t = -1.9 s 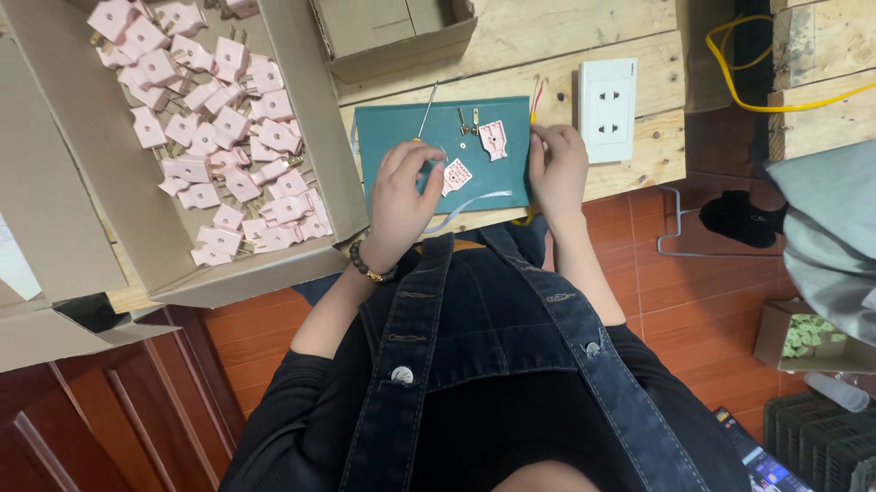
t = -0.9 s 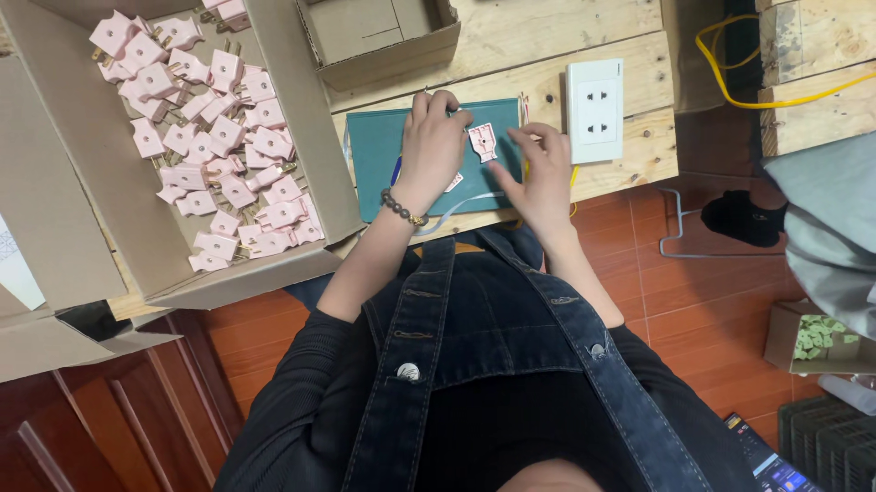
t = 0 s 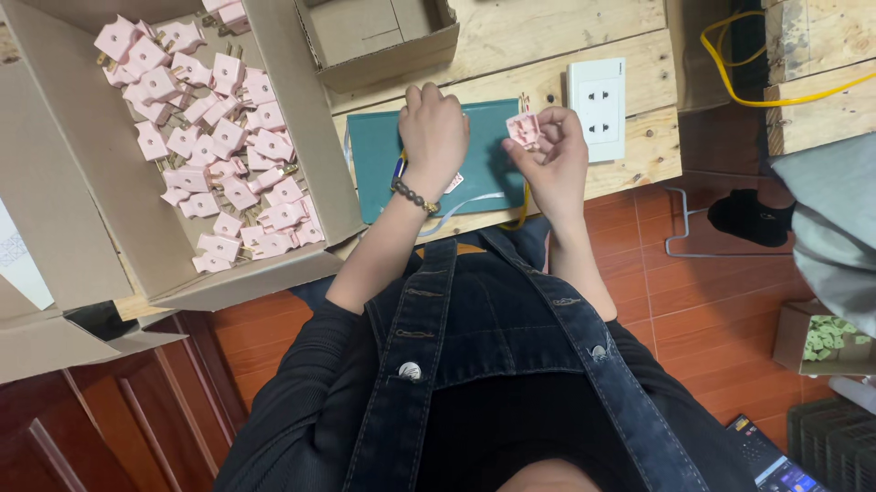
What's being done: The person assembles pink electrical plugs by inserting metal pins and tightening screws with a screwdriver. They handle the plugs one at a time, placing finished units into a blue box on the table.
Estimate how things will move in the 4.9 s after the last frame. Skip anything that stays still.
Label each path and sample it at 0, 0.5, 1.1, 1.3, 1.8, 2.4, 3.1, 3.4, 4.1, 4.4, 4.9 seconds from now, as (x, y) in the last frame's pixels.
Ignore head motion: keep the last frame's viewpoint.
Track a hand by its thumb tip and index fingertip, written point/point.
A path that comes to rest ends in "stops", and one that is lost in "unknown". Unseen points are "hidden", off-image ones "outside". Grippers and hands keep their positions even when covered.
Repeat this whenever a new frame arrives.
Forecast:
pink plug cover half: (523, 131) (539, 121) (470, 147) (466, 154) (458, 168) (459, 177) (461, 188) (464, 191) (466, 181) (470, 148) (466, 150)
brass plug pin: hidden hidden (452, 149) (453, 152) (450, 164) (452, 171) (462, 179) (465, 179) (469, 172) (453, 152) (452, 156)
left hand: (460, 116)/(449, 118) (474, 131)/(469, 129) (445, 143)/(443, 127) (442, 145)/(441, 134) (447, 150)/(444, 143) (439, 160)/(444, 150) (440, 168)/(452, 167) (440, 166)/(451, 167) (439, 161)/(451, 163) (422, 148)/(435, 145) (426, 153)/(438, 151)
right hand: (505, 144)/(536, 124) (517, 126)/(526, 111) (465, 163)/(467, 127) (462, 173)/(463, 135) (457, 167)/(456, 146) (466, 173)/(457, 154) (475, 176)/(459, 164) (477, 178)/(462, 166) (473, 175)/(469, 159) (482, 145)/(481, 137) (431, 195)/(461, 170)

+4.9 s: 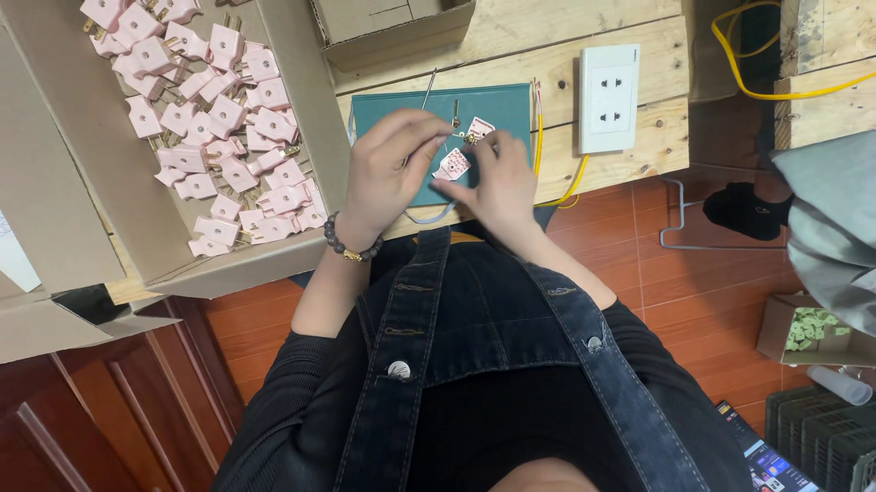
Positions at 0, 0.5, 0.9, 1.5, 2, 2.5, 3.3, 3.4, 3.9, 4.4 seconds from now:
pink plug base half: (452, 165) (464, 154) (478, 161) (480, 171) (479, 178) (484, 186) (490, 181) (489, 180) (478, 180) (488, 170)
brass plug pin: (468, 138) (471, 143) (476, 156) (475, 165) (472, 170) (479, 177) (481, 172) (480, 172) (479, 172) (490, 156)
left hand: (439, 134)/(452, 133) (442, 139)/(453, 137) (453, 153)/(466, 151) (453, 158)/(466, 160) (444, 157)/(456, 167) (451, 167)/(468, 170) (451, 161)/(470, 165) (451, 161)/(470, 165) (448, 156)/(467, 162) (437, 140)/(456, 117)
right hand: (437, 179)/(469, 153) (454, 169)/(469, 139) (474, 181)/(472, 130) (492, 178)/(480, 154) (492, 186)/(480, 163) (487, 194)/(476, 160) (476, 184)/(483, 154) (475, 184)/(482, 156) (491, 176)/(482, 147) (496, 156)/(485, 137)

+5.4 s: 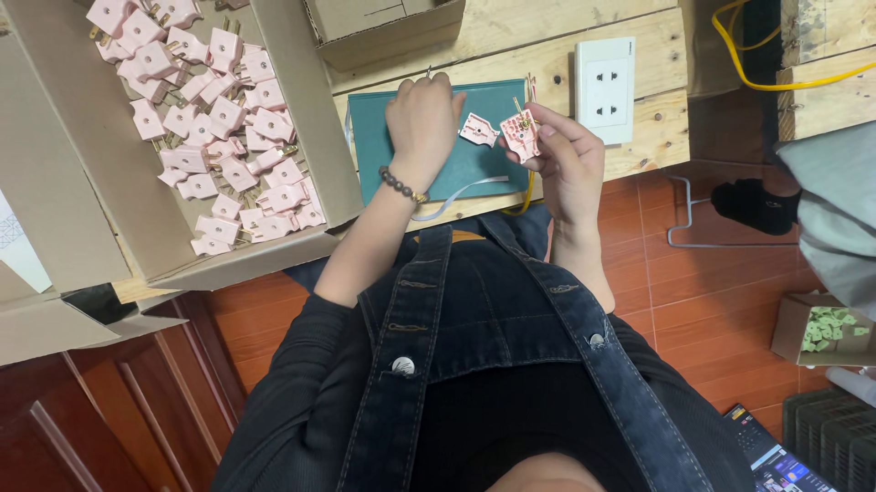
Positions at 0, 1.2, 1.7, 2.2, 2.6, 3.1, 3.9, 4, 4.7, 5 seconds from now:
pink plug base half: (520, 134) (491, 135) (493, 141) (494, 158) (498, 163) (501, 165) (497, 166) (496, 165) (494, 163) (501, 150)
brass plug pin: (520, 116) (490, 122) (492, 130) (498, 149) (501, 155) (500, 161) (500, 154) (500, 154) (497, 156) (503, 132)
brass plug pin: hidden (481, 125) (481, 129) (480, 151) (485, 158) (487, 163) (487, 161) (488, 163) (488, 146) (489, 137)
left hand: (463, 96)/(442, 100) (470, 103)/(454, 128) (471, 112)/(453, 135) (467, 137)/(475, 130) (467, 150)/(480, 145) (480, 173)/(489, 167) (476, 163)/(493, 152) (473, 164)/(487, 142) (489, 156)/(486, 115) (422, 117)/(424, 109)
right hand: (539, 129)/(528, 108) (484, 149)/(498, 110) (480, 147)/(497, 117) (482, 164)/(498, 130) (488, 173)/(502, 138) (485, 179)/(499, 142) (495, 162)/(501, 135) (495, 162)/(501, 135) (487, 171)/(493, 137) (522, 140)/(508, 119)

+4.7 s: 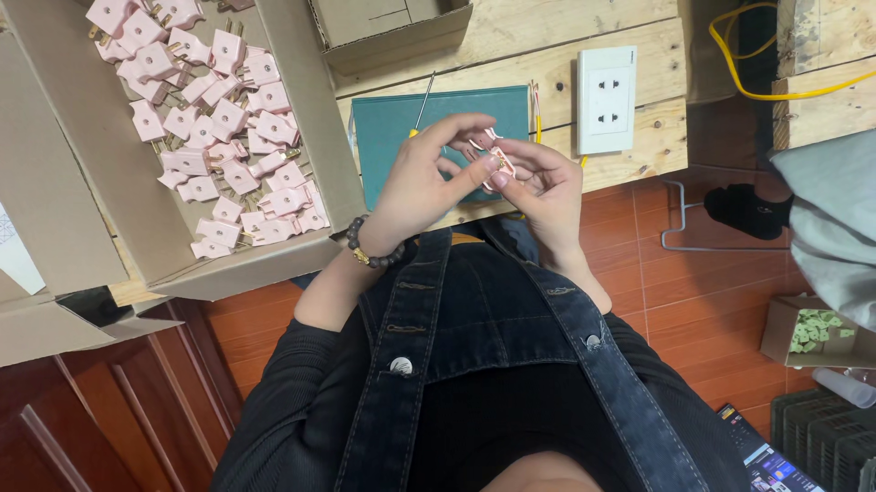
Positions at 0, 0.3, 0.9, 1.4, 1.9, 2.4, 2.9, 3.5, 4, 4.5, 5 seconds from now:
pink plug cover half: (483, 137) (483, 137) (483, 137) (491, 136) (478, 148) (484, 141) (485, 144) (494, 137) (493, 143) (500, 145) (521, 120)
pink plug base half: (498, 167) (504, 153) (524, 129) (522, 135) (502, 139) (498, 130) (486, 148) (494, 141) (491, 145) (498, 146) (520, 122)
brass plug pin: (501, 160) (507, 135) (531, 110) (527, 118) (509, 121) (506, 130) hidden hidden hidden hidden (538, 94)
brass plug pin: (493, 149) (493, 141) (517, 112) (514, 120) (494, 122) (495, 122) hidden hidden hidden hidden (529, 87)
left hand: (495, 160)/(492, 119) (426, 119)/(429, 111) (428, 146)/(431, 135) (469, 148)/(476, 121) (478, 167)/(469, 126) (493, 157)/(473, 116) (496, 157)/(482, 123) (496, 150)/(491, 114) (482, 151)/(483, 124) (484, 150)/(486, 137) (420, 121)/(420, 119)
right hand: (491, 175)/(498, 141) (526, 144)/(512, 123) (544, 129)/(535, 104) (542, 135)/(530, 110) (522, 140)/(509, 113) (507, 148)/(510, 107) (492, 163)/(502, 121) (496, 151)/(507, 121) (491, 157)/(542, 102) (492, 155)/(514, 112) (535, 115)/(521, 112)

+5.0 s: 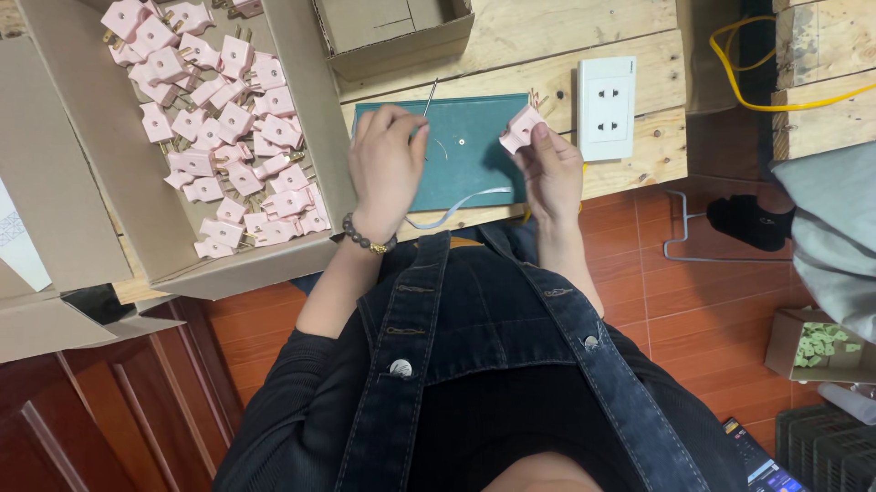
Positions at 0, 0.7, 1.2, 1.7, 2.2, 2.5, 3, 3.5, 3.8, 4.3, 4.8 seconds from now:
pink plug cover half: (520, 128) (508, 139) (495, 145) (484, 146) (482, 151) (481, 154) (486, 152) (485, 150) (494, 147) (562, 160) (571, 174)
pink plug base half: (521, 131) (509, 142) (496, 148) (485, 147) (483, 153) (483, 155) (487, 154) (485, 150) (494, 147) (562, 160) (571, 174)
brass plug pin: (539, 104) (527, 119) (515, 125) hidden hidden hidden hidden (501, 127) (526, 126) (572, 125) hidden
brass plug pin: (530, 97) (520, 112) (506, 118) hidden hidden hidden hidden (489, 123) (513, 124) (557, 126) hidden
left hand: (423, 129)/(423, 126) (418, 157)/(414, 159) (481, 165)/(480, 158) (482, 168)/(476, 162) (483, 156)/(468, 147) (470, 143)/(469, 137) (483, 170)/(479, 163) (484, 171)/(472, 164) (488, 169)/(477, 159) (462, 140)/(463, 139) (460, 143)/(452, 140)
right hand: (536, 125)/(522, 121) (526, 132)/(513, 133) (506, 141)/(500, 139) (485, 151)/(484, 145) (488, 148)/(484, 144) (491, 147)/(487, 143) (494, 147)/(494, 140) (486, 152)/(491, 135) (502, 150)/(492, 135) (559, 153)/(555, 139) (563, 169)/(564, 160)

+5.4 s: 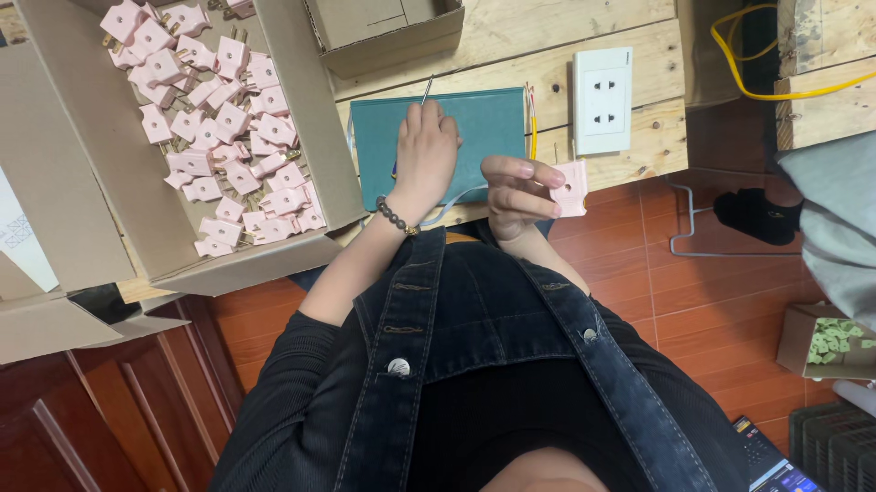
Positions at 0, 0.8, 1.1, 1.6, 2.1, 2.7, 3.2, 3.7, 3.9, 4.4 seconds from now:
pink plug cover half: (568, 189) (541, 176) (533, 169) (530, 166) (529, 166) (502, 140) (496, 138) (489, 133) (484, 131) (482, 131)
pink plug base half: (568, 189) (541, 176) (531, 169) (529, 166) (528, 166) (503, 142) (497, 139) (491, 134) (485, 132) (483, 132)
brass plug pin: hidden hidden hidden hidden hidden (523, 115) (517, 116) (509, 111) (504, 109) (500, 109)
brass plug pin: hidden hidden hidden hidden hidden (515, 110) (508, 111) (500, 106) (494, 104) (491, 104)
blue and yellow screwdriver: (426, 93) (426, 93) (426, 93) (426, 93) (419, 115) (411, 141) (423, 143) (443, 176) (452, 173) (457, 172)
left hand: (457, 139)/(446, 140) (538, 180)/(527, 173) (522, 158)/(515, 165) (506, 150)/(517, 153) (466, 144)/(479, 144) (419, 149)/(411, 126) (412, 155)/(415, 136) (446, 191)/(440, 177) (454, 186)/(450, 174) (457, 185)/(454, 174)
right hand: (560, 188)/(563, 180) (546, 164)/(553, 167) (536, 157)/(544, 162) (523, 156)/(530, 157) (512, 152)/(517, 154) (509, 142)/(511, 129) (502, 137)/(504, 126) (496, 131)/(497, 120) (492, 129)/(493, 122) (489, 128)/(490, 118)

